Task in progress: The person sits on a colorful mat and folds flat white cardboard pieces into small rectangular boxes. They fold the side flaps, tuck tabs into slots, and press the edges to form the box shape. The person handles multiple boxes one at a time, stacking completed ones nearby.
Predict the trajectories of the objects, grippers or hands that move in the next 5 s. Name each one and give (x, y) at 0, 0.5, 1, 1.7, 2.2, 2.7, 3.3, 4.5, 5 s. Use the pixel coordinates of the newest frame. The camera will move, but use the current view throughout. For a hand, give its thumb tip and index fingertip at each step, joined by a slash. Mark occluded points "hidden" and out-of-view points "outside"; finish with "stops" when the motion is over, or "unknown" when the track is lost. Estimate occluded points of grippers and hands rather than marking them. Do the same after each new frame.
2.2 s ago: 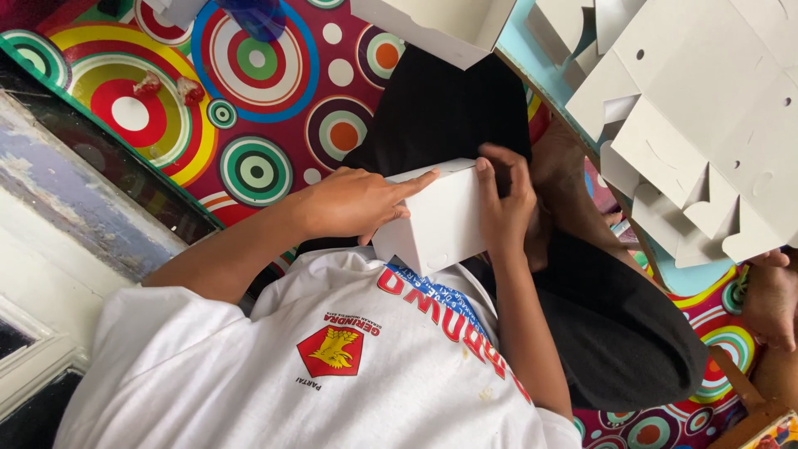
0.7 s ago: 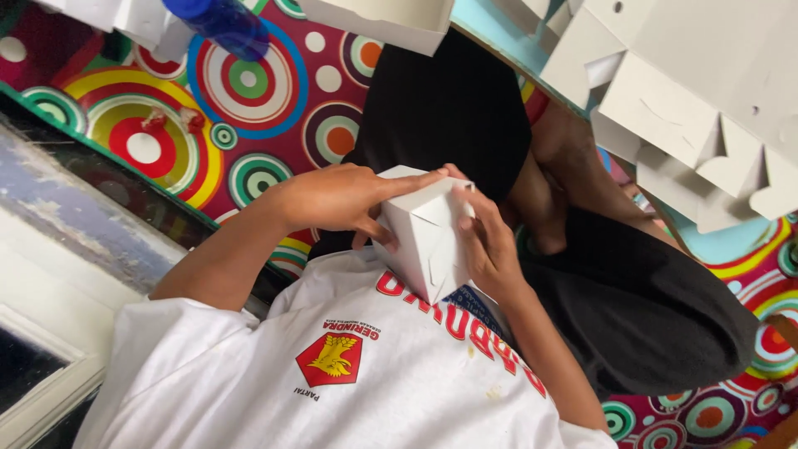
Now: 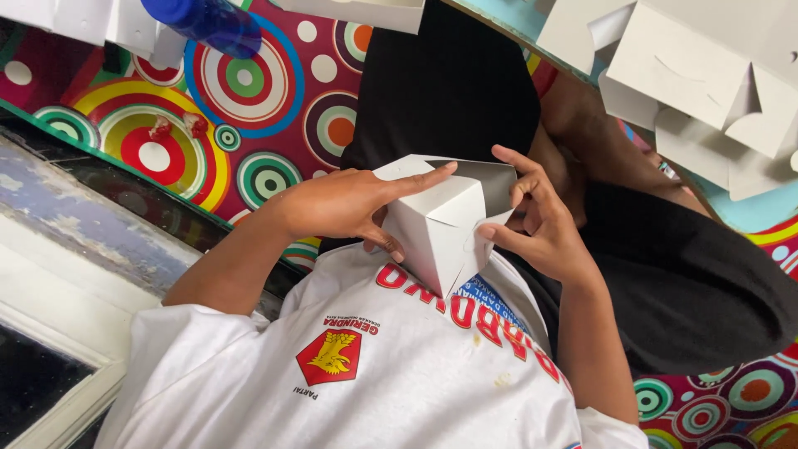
small white cardboard box: (443, 221) (446, 220) (437, 225) (436, 229) (417, 189) (416, 210) (427, 209) (436, 237) (448, 232)
left hand: (403, 261)/(446, 170) (405, 263)/(449, 167) (402, 266)/(444, 170) (406, 284)/(451, 186) (418, 249)/(464, 195) (417, 263)/(454, 219) (426, 278)/(466, 255) (406, 287)/(451, 270) (411, 278)/(449, 198)
right hand: (486, 227)/(513, 210) (476, 236)/(505, 210) (483, 219)/(493, 162) (511, 195)/(491, 201) (493, 181)/(469, 172) (474, 199)/(453, 175) (489, 197)/(469, 191) (467, 278)/(469, 252) (481, 279)/(490, 263)

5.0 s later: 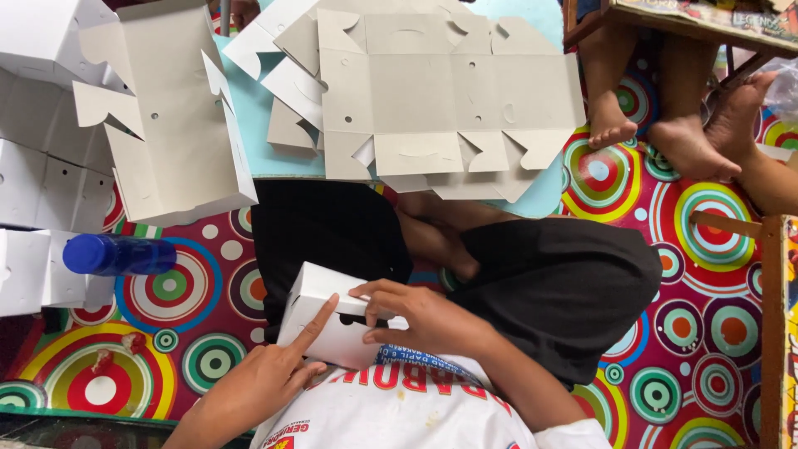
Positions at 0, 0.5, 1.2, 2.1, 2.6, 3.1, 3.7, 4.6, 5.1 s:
small white cardboard box: (334, 318) (335, 318) (342, 314) (383, 313) (495, 132) outside hidden hidden hidden
partly folded white cardboard box: (168, 112) (168, 112) (168, 112) (168, 112) (168, 112) (168, 112) (168, 112) (164, 103) (395, 17)
left hand: (327, 370)/(331, 295) (321, 360)/(318, 287) (332, 356)/(333, 280) (330, 362)/(360, 298) (332, 349)/(349, 320) (305, 326)/(317, 306) (293, 300)/(306, 284) (346, 330)/(359, 319) (361, 329)/(375, 317)
right hand: (367, 340)/(369, 325) (364, 319)/(347, 284) (367, 355)/(348, 290) (426, 280)/(402, 292) (558, 187)/(535, 150) (161, 20)/outside outside (229, 192)/(201, 172) (420, 151)/(401, 135)

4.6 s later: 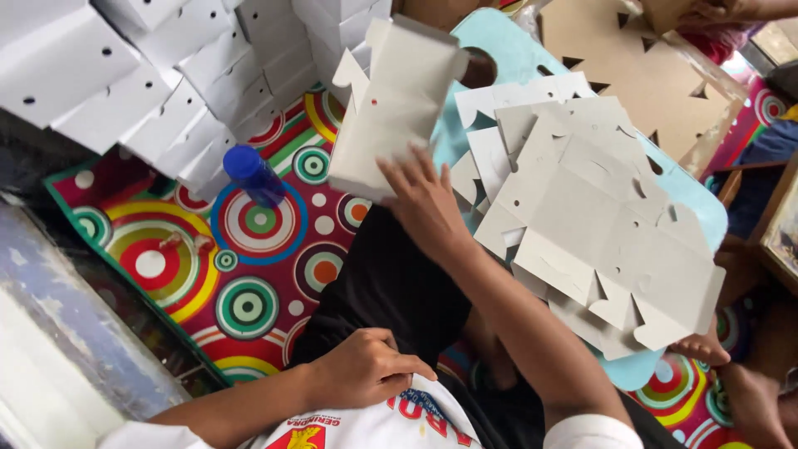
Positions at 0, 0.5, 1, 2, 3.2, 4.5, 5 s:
partly folded white cardboard box: (393, 110) (640, 180) (654, 246) (649, 264) (622, 244) (626, 236) (648, 237)
left hand: (414, 375)/(433, 375) (422, 382)/(442, 381) (453, 384)/(477, 383) (529, 319)/(566, 285) (516, 312)/(563, 283) (531, 309)/(572, 267) (530, 313)/(574, 273)
right hand: (390, 200)/(385, 174) (588, 284)/(585, 264) (629, 284)/(656, 253) (674, 322)/(684, 321) (665, 301)/(697, 297) (597, 291)/(616, 282) (614, 283)/(623, 280)

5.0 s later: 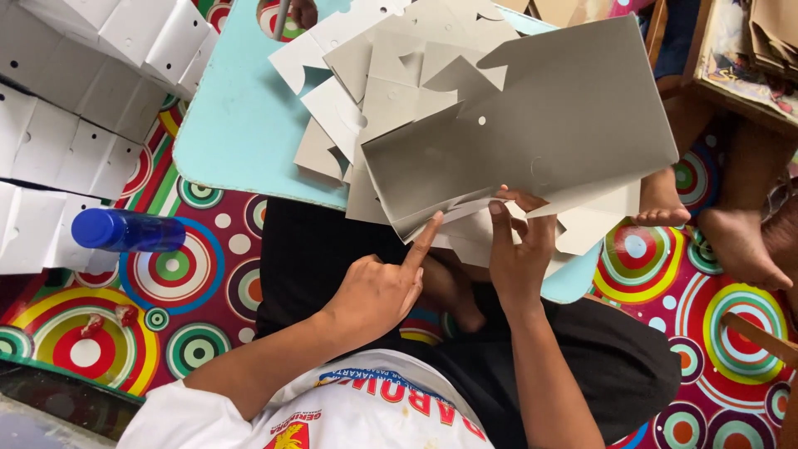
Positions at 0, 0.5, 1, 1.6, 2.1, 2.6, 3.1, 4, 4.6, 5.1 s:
partly folded white cardboard box: (511, 140) (485, 144) (487, 146) (493, 152) (506, 180) (500, 183) (490, 179) (489, 187) (505, 193) (523, 192)
left hand: (414, 275)/(439, 216) (415, 281)/(435, 222) (413, 285)/(436, 227) (416, 275)/(433, 215) (433, 278)/(450, 258) (428, 269)/(442, 251) (427, 273)/(440, 257) (432, 270)/(424, 276) (433, 277)/(433, 278) (441, 280)/(442, 272)
right hand: (497, 204)/(505, 198) (481, 207)/(481, 181) (474, 217)/(474, 197) (479, 226)/(490, 216) (499, 249)/(497, 233) (510, 251)/(499, 253) (504, 253)/(502, 249) (499, 269)/(493, 266) (505, 266)/(500, 262) (514, 264)/(522, 256)

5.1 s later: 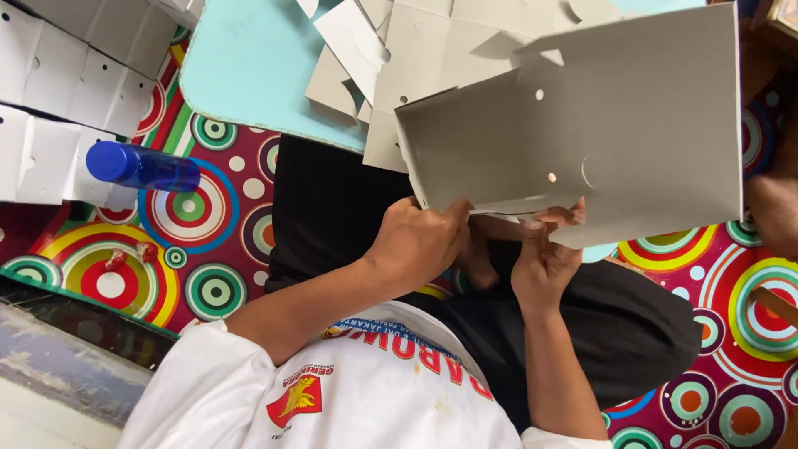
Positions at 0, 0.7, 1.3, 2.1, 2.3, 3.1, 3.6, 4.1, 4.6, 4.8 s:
partly folded white cardboard box: (555, 137) (557, 149) (542, 136) (489, 135) (491, 136) (503, 134) (527, 125) (515, 119) (500, 134) (497, 137)
left hand: (457, 230)/(458, 221) (470, 224)/(465, 221) (467, 217)/(465, 219) (485, 208)/(475, 213) (480, 215)/(471, 213) (480, 207)/(472, 202) (476, 214)/(472, 213) (476, 211)/(469, 222) (484, 213)/(471, 216) (489, 212)/(467, 221)
right hand: (537, 217)/(546, 209) (533, 214)/(539, 205) (531, 219)/(532, 210) (518, 216)/(521, 211) (521, 219)/(522, 217) (527, 206)/(548, 190) (538, 196)/(553, 196) (539, 196)/(529, 181) (542, 202)/(521, 195) (537, 201)/(524, 194)

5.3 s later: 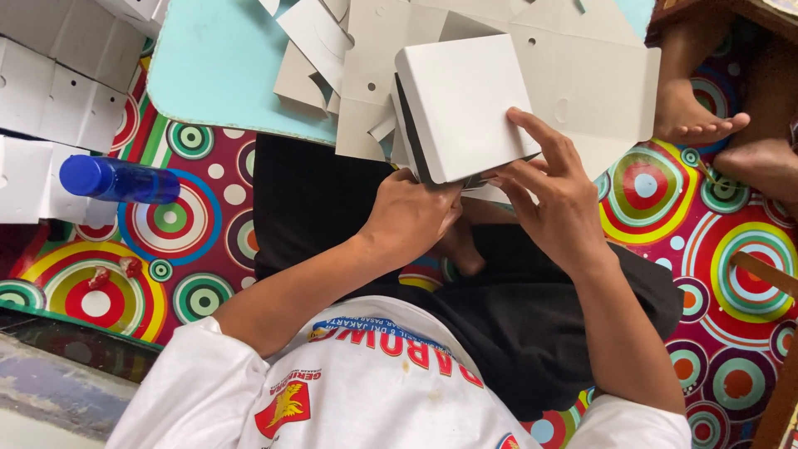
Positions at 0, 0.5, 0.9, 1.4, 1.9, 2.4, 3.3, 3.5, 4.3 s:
partly folded white cardboard box: (461, 112) (462, 119) (524, 90) (475, 100) (505, 92) (500, 100) (486, 107) (491, 104) (512, 167)
left hand: (460, 198)/(448, 202) (464, 190)/(444, 204) (453, 196)/(449, 193) (456, 193)/(447, 194) (455, 200)/(455, 189) (456, 200)/(459, 195) (456, 201)/(458, 189) (454, 198)/(467, 174) (407, 178)/(437, 157)
right hand: (509, 178)/(490, 172) (504, 186)/(488, 181) (524, 171)/(603, 101) (506, 179)/(494, 165) (508, 175)/(506, 167) (518, 179)/(505, 174) (500, 187)/(479, 160) (497, 182)/(481, 150) (573, 222)/(595, 211)

